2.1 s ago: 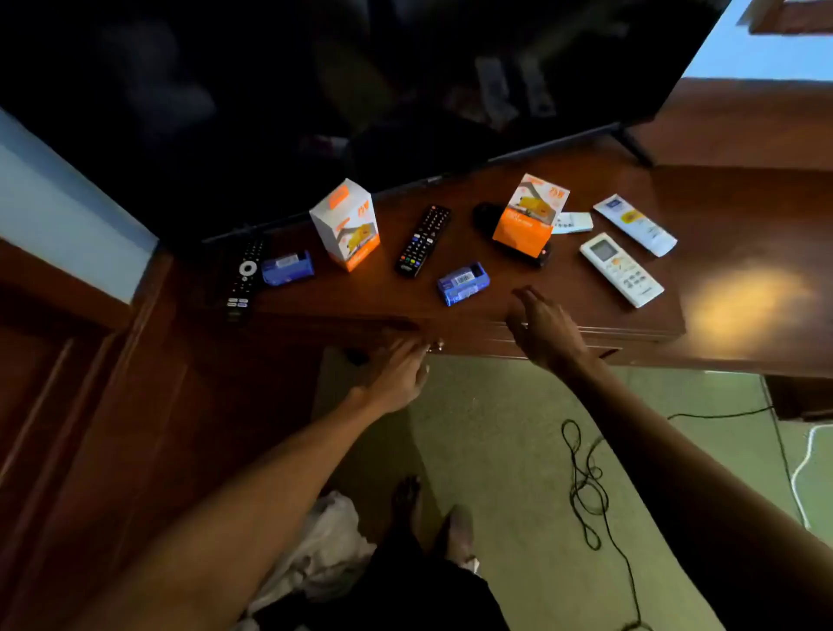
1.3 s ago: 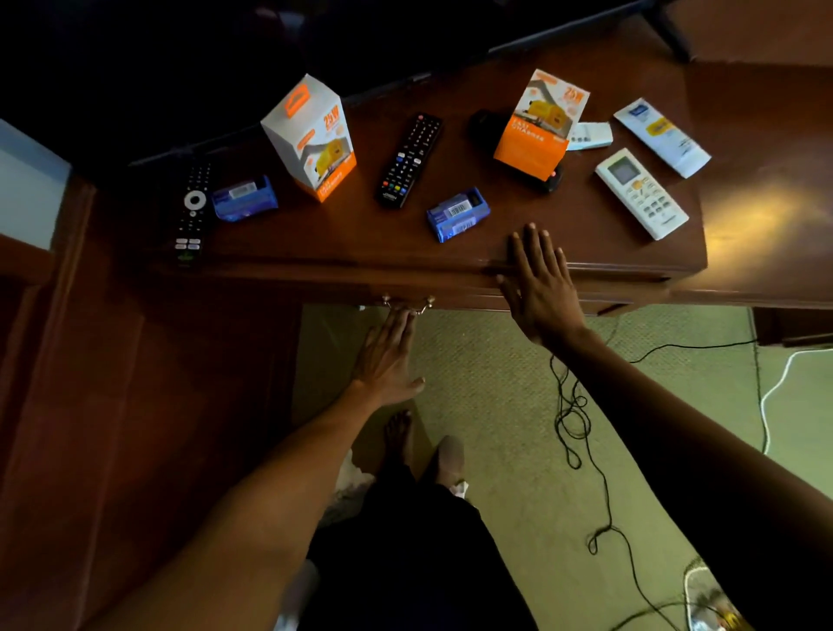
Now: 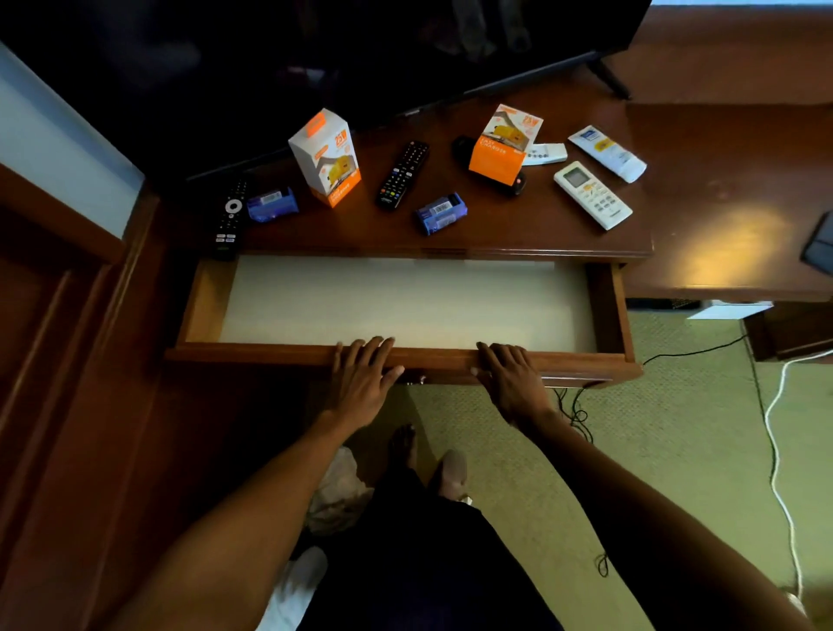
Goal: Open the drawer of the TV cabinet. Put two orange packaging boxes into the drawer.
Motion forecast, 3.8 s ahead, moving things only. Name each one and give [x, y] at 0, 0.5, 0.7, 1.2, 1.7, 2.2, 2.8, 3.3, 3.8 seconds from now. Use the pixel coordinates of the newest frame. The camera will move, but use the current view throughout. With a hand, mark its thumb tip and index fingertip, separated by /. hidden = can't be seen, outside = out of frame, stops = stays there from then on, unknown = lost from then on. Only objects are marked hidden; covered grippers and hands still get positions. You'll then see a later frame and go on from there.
wooden drawer with white bottom: [407, 312] [407, 325] [422, 336] stops
orange and white charger box: [327, 157] [327, 157] [327, 157] [327, 157] [427, 91] [456, 103] [316, 155] [252, 309] [258, 345]
orange and white charger box: [505, 144] [505, 144] [505, 144] [505, 144] [506, 143] [505, 138] [385, 127] [313, 291] [305, 336]
left hand: [398, 366]/[388, 340] [407, 399]/[392, 374] [396, 336]/[388, 319] [332, 156]/[306, 110] [427, 62]/[421, 14] [454, 52]/[451, 21] [287, 110]/[283, 82] [236, 282]/[246, 269] [252, 321]/[261, 312]
right hand: [477, 368]/[484, 344] [474, 397]/[477, 381] [476, 338]/[481, 325] [473, 149]/[484, 141] [508, 127]/[560, 100] [507, 137]/[537, 103] [393, 123]/[397, 69] [314, 288]/[310, 247] [305, 335]/[318, 302]

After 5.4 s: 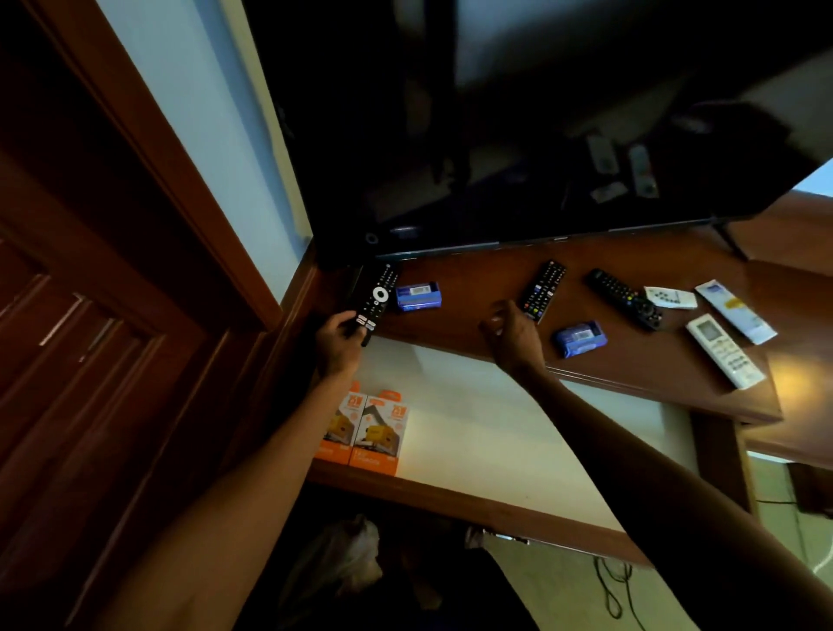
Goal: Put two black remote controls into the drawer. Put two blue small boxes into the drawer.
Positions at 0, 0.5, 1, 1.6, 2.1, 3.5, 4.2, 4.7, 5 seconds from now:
black remote with white ring: [376, 301] [383, 292] [439, 301] [434, 433] [418, 433] [439, 435] stops
black remote with colored buttons: [543, 290] [538, 291] [533, 292] [487, 415] [458, 426] [466, 436] stops
small blue box: [418, 297] [418, 297] [418, 297] [418, 297] [418, 297] [426, 297] [499, 389] [498, 441] [491, 446]
small blue box: [579, 340] [579, 340] [579, 340] [579, 340] [579, 340] [589, 336] [553, 395] [539, 464] [521, 464]
left hand: [362, 333]/[355, 316] [348, 274]/[335, 263] [415, 269]/[405, 256] [443, 392]/[443, 382] [428, 397]/[436, 386] [428, 313]/[430, 274] [515, 399]/[513, 365] [512, 453]/[504, 426] [505, 452]/[493, 423]

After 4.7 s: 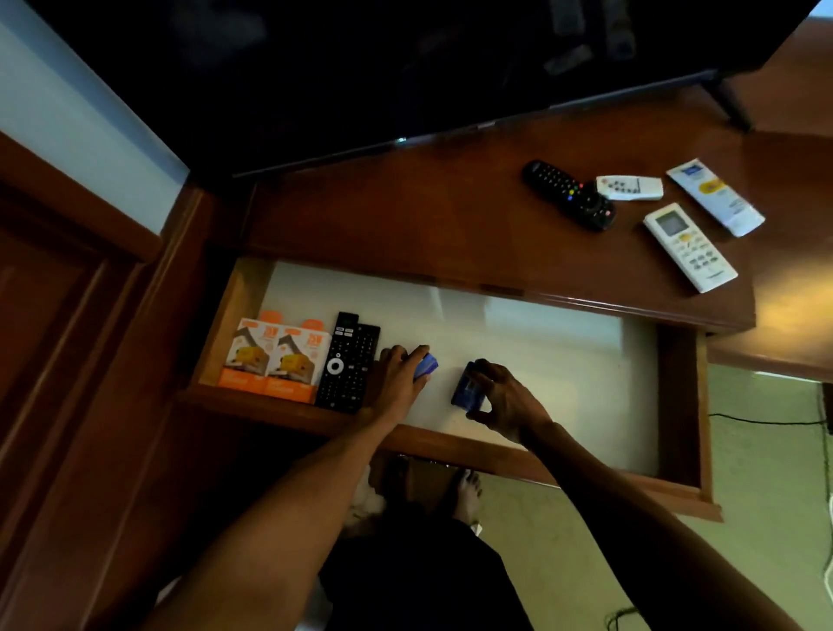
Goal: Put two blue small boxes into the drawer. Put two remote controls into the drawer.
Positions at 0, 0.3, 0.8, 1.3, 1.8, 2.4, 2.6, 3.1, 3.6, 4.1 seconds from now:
small blue box: [424, 366] [417, 371] [384, 392] stops
small blue box: [469, 388] [450, 388] [420, 393] [407, 399] stops
rounded black remote: [569, 194] [569, 194] [569, 194] [569, 194] [569, 194] [573, 207] [562, 222] [491, 286] [450, 342] [456, 364]
white remote with display: [690, 247] [690, 247] [690, 247] [690, 247] [690, 247] [671, 232] [656, 245] [562, 313] [527, 374] [500, 375]
left hand: [428, 377]/[424, 350] [422, 376]/[414, 347] [375, 387]/[379, 369] [381, 377]/[389, 354] [513, 245]/[521, 231] [575, 214]/[595, 181] [566, 232]/[584, 197] [494, 304]/[509, 269] [456, 358]/[461, 315] [472, 369]/[464, 330]
right hand: [470, 416]/[468, 370] [448, 421]/[451, 365] [422, 410]/[420, 371] [406, 410]/[413, 372] [574, 288]/[582, 272] [675, 255]/[697, 212] [656, 266]/[678, 225] [554, 342]/[575, 300] [513, 388]/[539, 353] [486, 389]/[508, 349]

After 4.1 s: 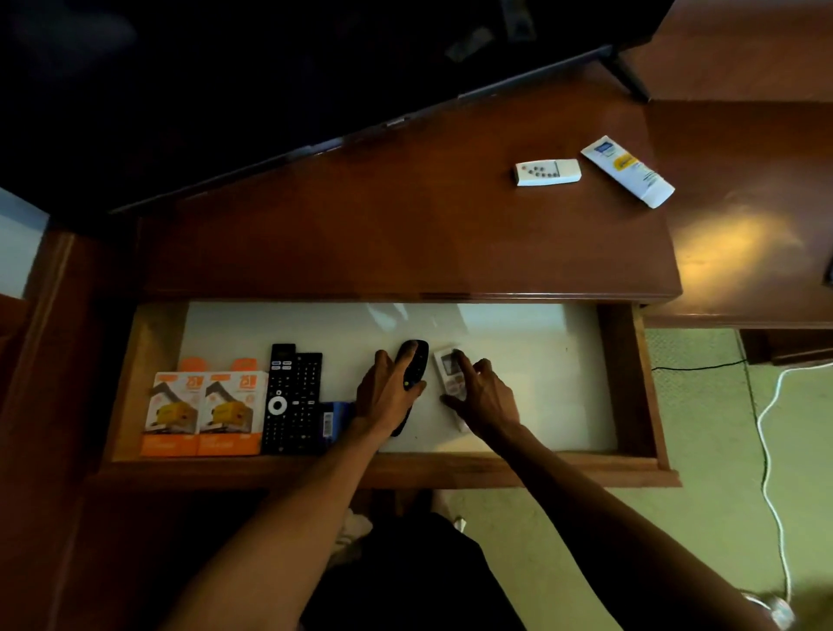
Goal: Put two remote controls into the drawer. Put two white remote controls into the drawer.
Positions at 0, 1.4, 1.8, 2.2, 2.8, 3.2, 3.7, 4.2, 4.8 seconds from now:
rounded black remote: [409, 377] [393, 402] stops
white remote with display: [454, 380] [424, 408] stops
small white remote: [547, 172] [547, 172] [547, 172] [560, 169] [527, 208] [475, 342] [481, 369] [482, 382] [458, 429]
white tube with blue and yellow label: [627, 170] [627, 170] [627, 170] [617, 155] [592, 201] [530, 330] [526, 365] [529, 370] [495, 402]
left hand: [425, 381]/[410, 342] [444, 331]/[453, 315] [542, 201]/[543, 169] [562, 183]/[564, 140] [527, 218]/[528, 190] [477, 357]/[477, 329] [489, 386]/[481, 363] [497, 387]/[490, 356] [463, 420]/[457, 383]
right hand: [442, 399]/[457, 354] [478, 351]/[492, 333] [605, 214]/[624, 191] [623, 165]/[639, 129] [608, 229]/[609, 193] [546, 364]/[545, 326] [530, 392]/[532, 358] [529, 396]/[534, 362] [499, 422]/[497, 381]

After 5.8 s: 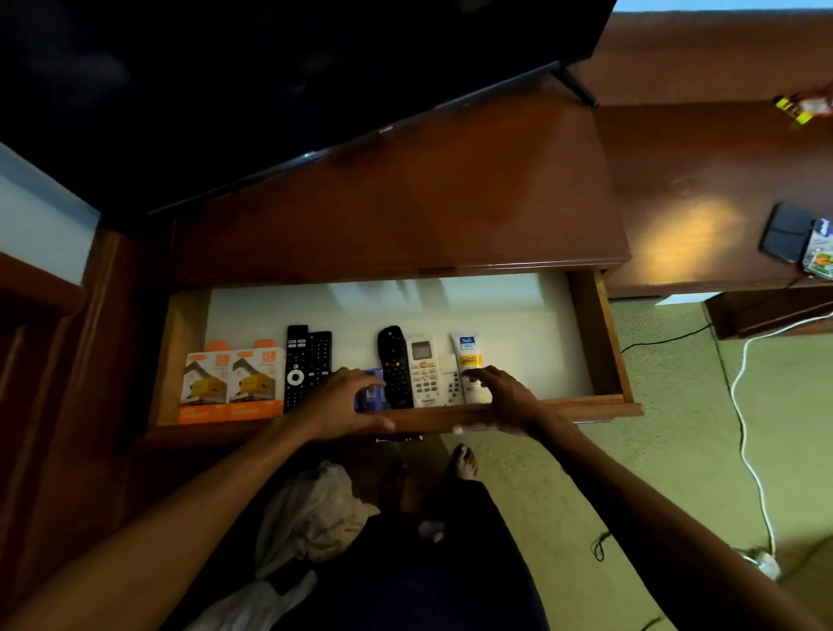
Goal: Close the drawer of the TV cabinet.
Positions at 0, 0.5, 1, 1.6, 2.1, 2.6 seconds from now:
wooden drawer with white bottom: [391, 355] [391, 355] [398, 353] [395, 323] [395, 303] [400, 285]
left hand: [393, 426]/[383, 381] [358, 443]/[377, 377] [357, 437]/[376, 413] [355, 373]/[359, 330] [358, 322]/[346, 245] [353, 285]/[352, 229]
right hand: [460, 428]/[464, 373] [466, 431]/[453, 363] [470, 427]/[460, 399] [455, 365]/[453, 318] [451, 320]/[464, 236] [448, 275]/[469, 222]

